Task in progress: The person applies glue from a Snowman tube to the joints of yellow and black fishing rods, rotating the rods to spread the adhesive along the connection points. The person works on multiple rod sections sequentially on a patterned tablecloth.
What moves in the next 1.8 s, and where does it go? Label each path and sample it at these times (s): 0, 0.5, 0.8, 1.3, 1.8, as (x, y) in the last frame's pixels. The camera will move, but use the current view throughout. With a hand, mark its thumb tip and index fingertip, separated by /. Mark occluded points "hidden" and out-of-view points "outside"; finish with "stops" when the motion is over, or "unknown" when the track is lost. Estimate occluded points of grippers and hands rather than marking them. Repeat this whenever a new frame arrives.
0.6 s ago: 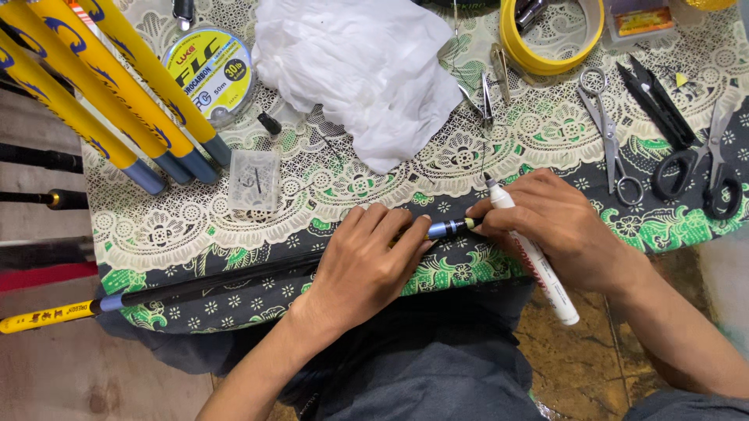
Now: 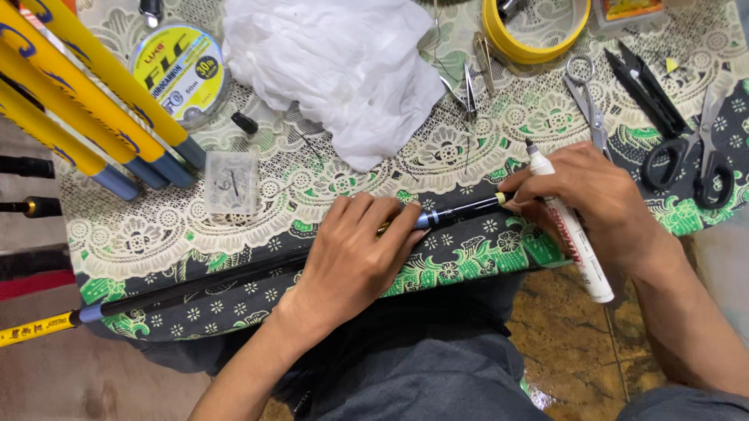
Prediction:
yellow and black fishing rod: (234, 276) (240, 269) (248, 266) (248, 263) (254, 263)
white Snowman marker: (570, 225) (585, 218) (605, 214) (586, 206) (612, 198)
left hand: (422, 227)/(414, 207) (419, 229)/(408, 212) (418, 228)/(409, 211) (486, 225)/(460, 186) (498, 172)/(487, 187)
right hand: (524, 205)/(521, 201) (528, 203)/(536, 192) (541, 198)/(552, 189) (528, 186)/(535, 181) (542, 181)/(554, 166)

